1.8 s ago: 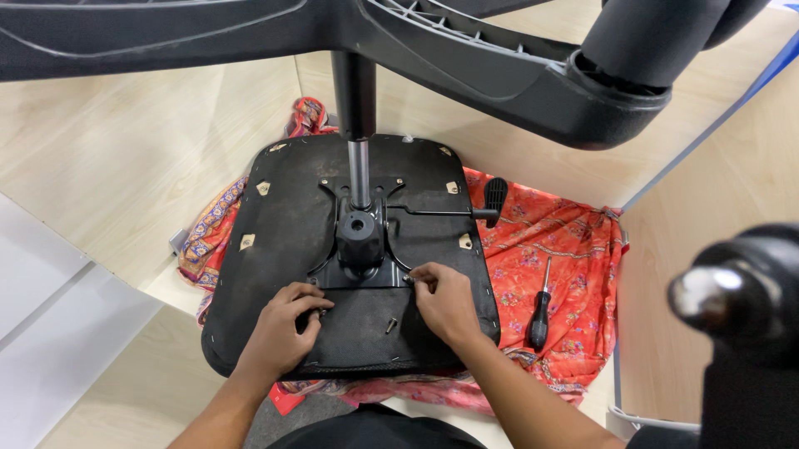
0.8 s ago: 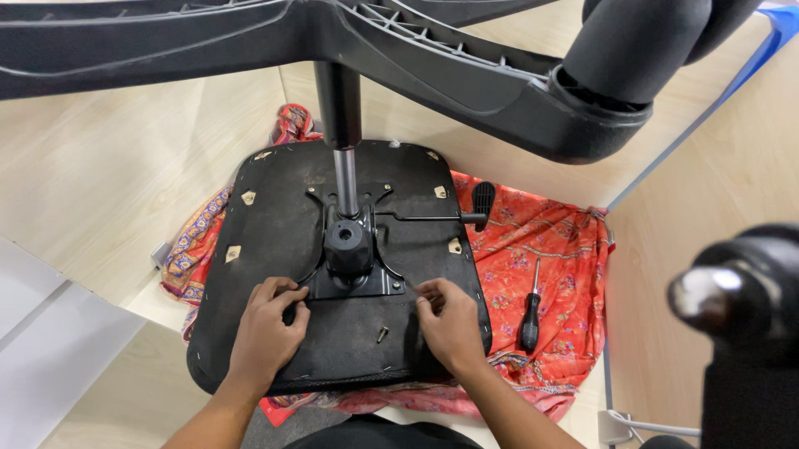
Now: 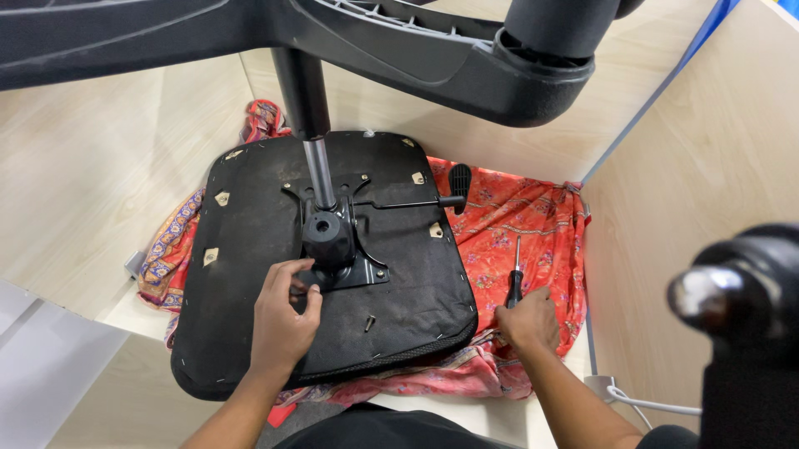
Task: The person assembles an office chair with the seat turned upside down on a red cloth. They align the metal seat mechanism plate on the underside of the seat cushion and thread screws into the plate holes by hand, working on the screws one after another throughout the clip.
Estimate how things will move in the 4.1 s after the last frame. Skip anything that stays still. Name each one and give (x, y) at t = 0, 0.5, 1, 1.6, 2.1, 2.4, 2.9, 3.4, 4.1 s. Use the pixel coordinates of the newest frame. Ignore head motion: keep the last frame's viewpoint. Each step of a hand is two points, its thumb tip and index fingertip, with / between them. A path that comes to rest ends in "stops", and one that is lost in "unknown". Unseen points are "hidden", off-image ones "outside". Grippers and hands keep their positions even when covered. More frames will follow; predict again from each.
black-handled screwdriver: (514, 287) (529, 236) (441, 211) (396, 216) (381, 218) (376, 216) (368, 219) stops
left hand: (314, 288)/(311, 263) (322, 277)/(322, 261) (332, 269)/(332, 252) (363, 268)/(383, 220) (357, 275)/(370, 226) (361, 271)/(369, 224) (371, 224)/(358, 200) (376, 224)/(356, 197) (371, 214)/(352, 182)
right hand: (502, 308)/(538, 299) (517, 237)/(536, 232) (422, 209)/(447, 170) (388, 213)/(409, 178) (372, 220)/(386, 189) (364, 216)/(379, 185) (371, 189)/(365, 158) (359, 195)/(359, 176) (361, 196)/(358, 171)

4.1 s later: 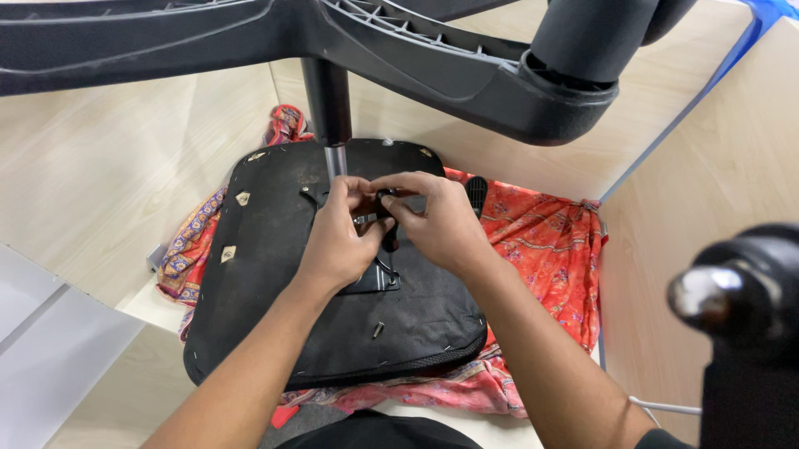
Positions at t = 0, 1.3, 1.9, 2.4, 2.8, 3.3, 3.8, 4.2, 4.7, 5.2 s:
black-handled screwdriver: (388, 227) (393, 230) (397, 230) (399, 227) (405, 222) (402, 224) (402, 225) stops
left hand: (390, 221)/(373, 189) (411, 232)/(398, 192) (402, 241)/(395, 201) (405, 237)/(396, 197) (410, 237)/(406, 201) (408, 227)/(399, 196) (408, 229)/(401, 195) (401, 221)/(390, 188) stops
right hand: (382, 202)/(380, 178) (383, 207)/(403, 197) (380, 215)/(406, 205) (384, 210)/(403, 200) (397, 211)/(407, 190) (402, 216)/(400, 186) (399, 212)/(400, 188) (398, 212)/(399, 184) (393, 207)/(393, 191) (392, 209)/(398, 189)

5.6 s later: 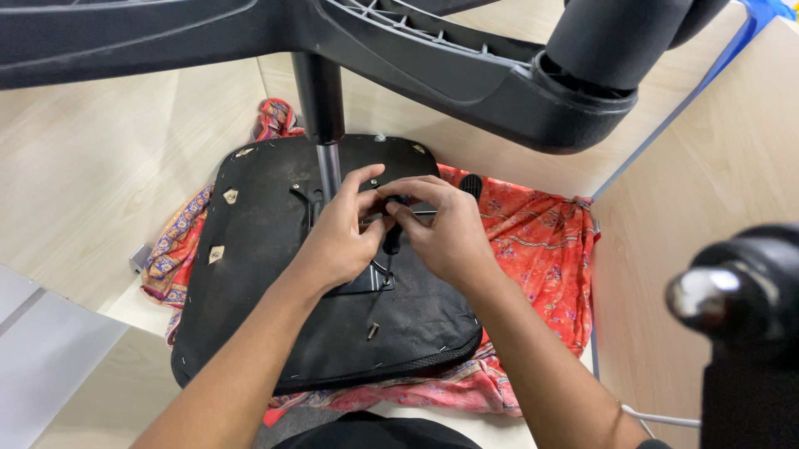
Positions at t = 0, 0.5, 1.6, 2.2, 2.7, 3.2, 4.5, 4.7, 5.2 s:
left hand: (391, 221)/(389, 170) (396, 229)/(385, 172) (404, 232)/(393, 194) (402, 226)/(396, 203) (411, 231)/(412, 206) (402, 222)/(396, 194) (397, 218)/(385, 177) (400, 229)/(391, 194) (408, 227)/(385, 189)
right hand: (388, 209)/(384, 187) (385, 202)/(382, 187) (385, 210)/(399, 198) (400, 198)/(394, 176) (393, 204)/(386, 185) (388, 211)/(389, 180) (397, 211)/(394, 184) (394, 217)/(407, 193) (390, 205)/(393, 189)

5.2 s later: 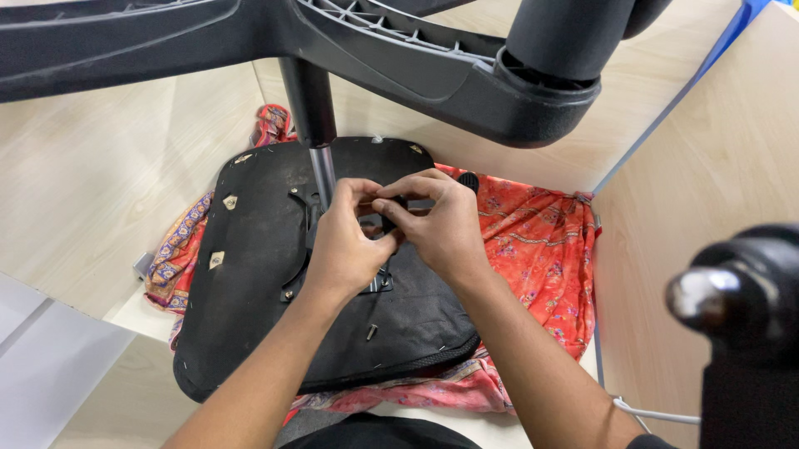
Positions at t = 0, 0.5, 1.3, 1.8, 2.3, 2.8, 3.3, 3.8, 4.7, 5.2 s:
right hand: (379, 205)/(381, 189) (378, 213)/(380, 187) (374, 206)/(384, 193) (377, 205)/(388, 195) (377, 218)/(382, 198) (372, 211)/(390, 200) (368, 219)/(379, 197) (375, 215)/(381, 196) (383, 205)/(383, 186) (380, 205)/(384, 187)

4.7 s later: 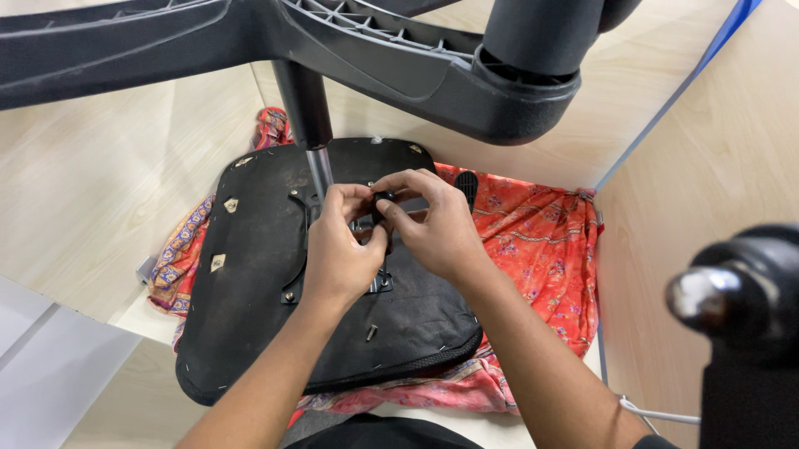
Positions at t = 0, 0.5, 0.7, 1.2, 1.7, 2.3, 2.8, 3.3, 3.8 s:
left hand: (389, 222)/(367, 191) (386, 220)/(366, 187) (389, 225)/(374, 194) (393, 228)/(373, 196) (400, 227)/(368, 180) (392, 225)/(361, 168) (393, 229)/(358, 163) (388, 217)/(378, 195) (391, 227)/(373, 185)

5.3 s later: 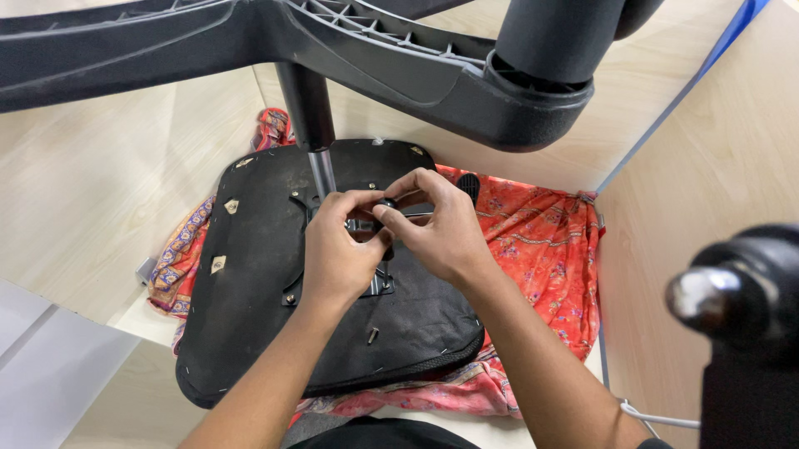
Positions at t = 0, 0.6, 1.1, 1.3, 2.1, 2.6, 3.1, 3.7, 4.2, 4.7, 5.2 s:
left hand: (390, 225)/(379, 195) (387, 222)/(369, 187) (391, 226)/(375, 192) (393, 226)/(376, 194) (387, 232)/(374, 185) (392, 231)/(380, 206) (390, 231)/(380, 196) (390, 225)/(378, 188) (388, 228)/(377, 196) (378, 225)/(367, 186) (378, 230)/(359, 177)
right hand: (377, 213)/(391, 196) (377, 206)/(389, 191) (375, 212)/(387, 197) (372, 214)/(386, 196) (365, 212)/(380, 201) (376, 213)/(393, 202) (375, 219)/(392, 201) (387, 211)/(390, 196) (384, 216)/(384, 200) (379, 216)/(377, 186) (375, 214)/(384, 199)

